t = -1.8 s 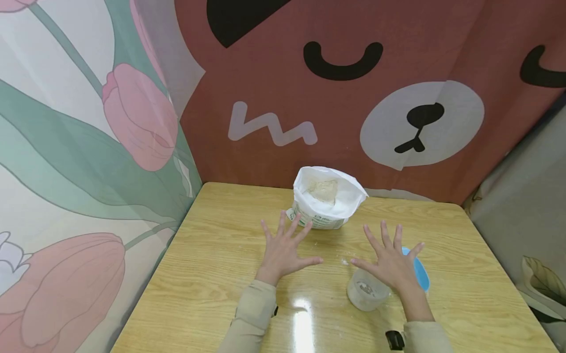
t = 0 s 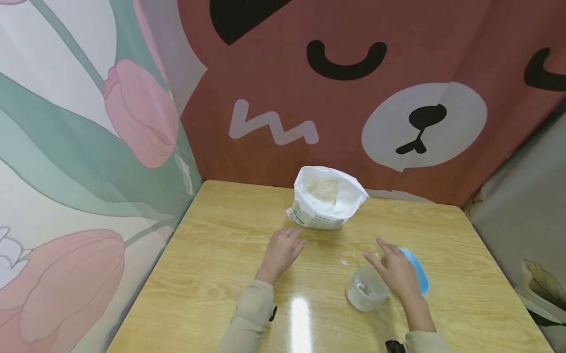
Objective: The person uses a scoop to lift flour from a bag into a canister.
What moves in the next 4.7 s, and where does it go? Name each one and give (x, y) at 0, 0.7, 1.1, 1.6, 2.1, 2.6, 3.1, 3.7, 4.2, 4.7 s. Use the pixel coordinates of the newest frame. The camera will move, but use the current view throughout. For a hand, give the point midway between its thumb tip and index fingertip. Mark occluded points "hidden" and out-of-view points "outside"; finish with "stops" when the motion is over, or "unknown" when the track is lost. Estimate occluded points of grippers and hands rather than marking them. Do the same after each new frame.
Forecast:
left hand: (307, 237) (309, 226) (308, 215) (304, 203) (310, 201) (315, 202) (314, 203) (313, 207) stops
right hand: (374, 246) (379, 253) (385, 258) (386, 262) (390, 265) (394, 269) (399, 274) (403, 277) (417, 284) (420, 293)

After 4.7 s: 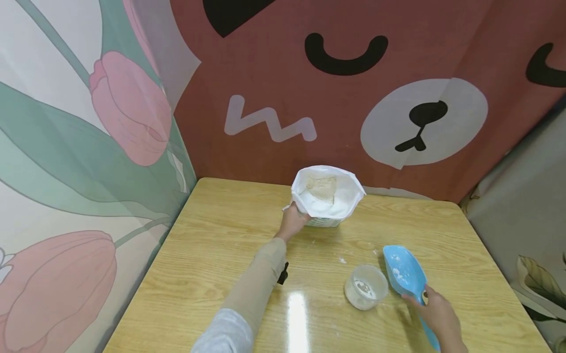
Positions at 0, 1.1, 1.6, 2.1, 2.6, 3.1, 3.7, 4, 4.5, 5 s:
blue plastic scoop: (410, 280) (415, 288) (416, 289) (415, 288) (420, 279) (412, 265) (398, 247) (391, 247) (373, 238) (352, 222)
right hand: (419, 292) (417, 312) (416, 306) (417, 304) (414, 293) (404, 278) (397, 257) (393, 256) (378, 247) (365, 235)

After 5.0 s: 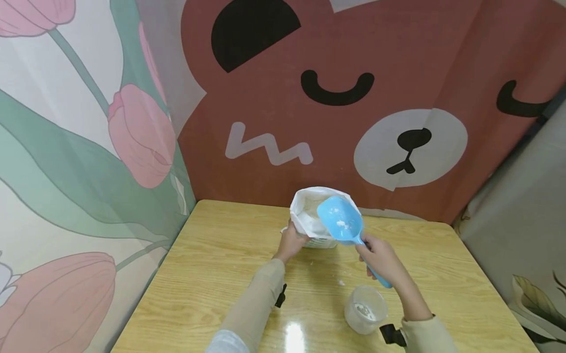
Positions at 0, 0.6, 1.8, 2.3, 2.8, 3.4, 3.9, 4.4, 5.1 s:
blue plastic scoop: (347, 227) (338, 218) (333, 211) (331, 204) (330, 206) stops
right hand: (361, 250) (353, 238) (349, 226) (342, 218) (341, 221) (340, 218) stops

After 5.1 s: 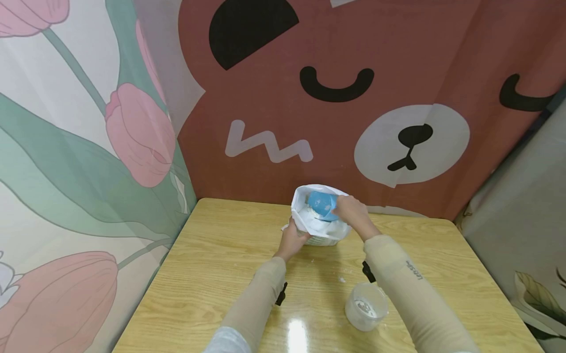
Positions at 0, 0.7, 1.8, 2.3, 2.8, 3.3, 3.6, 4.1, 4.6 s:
blue plastic scoop: (327, 206) (328, 206) (328, 207) (329, 208) (331, 208) (332, 209) (332, 210) (333, 209) (337, 213)
right hand: (337, 215) (337, 215) (337, 215) (339, 212) (343, 209) (344, 214) (343, 216) (345, 218) (352, 224)

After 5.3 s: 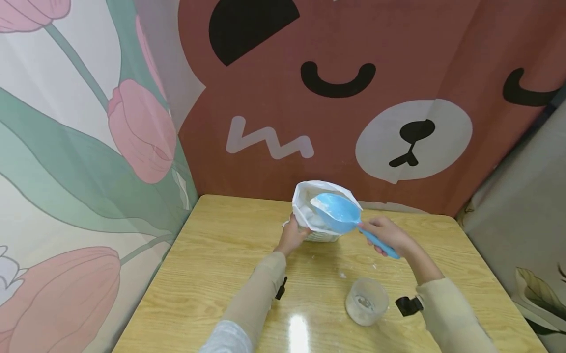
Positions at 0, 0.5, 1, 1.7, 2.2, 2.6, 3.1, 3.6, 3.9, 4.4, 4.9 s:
blue plastic scoop: (344, 217) (357, 225) (370, 234) (389, 242) (401, 261) (403, 272) (404, 287) (406, 294) stops
right hand: (363, 232) (379, 244) (393, 254) (417, 263) (434, 282) (436, 294) (437, 304) (435, 310) (435, 310) (435, 311) (429, 312)

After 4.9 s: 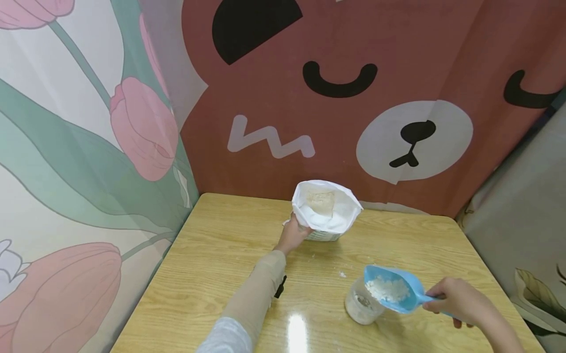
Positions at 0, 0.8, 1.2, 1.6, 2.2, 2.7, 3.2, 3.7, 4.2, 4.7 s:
blue plastic scoop: (403, 291) (402, 291) (402, 289) (401, 288) (400, 288) (398, 287) (396, 287) (389, 279) (378, 258) (366, 246)
right hand: (428, 311) (423, 309) (421, 307) (423, 311) (423, 311) (425, 309) (420, 306) (417, 298) (404, 280) (392, 268)

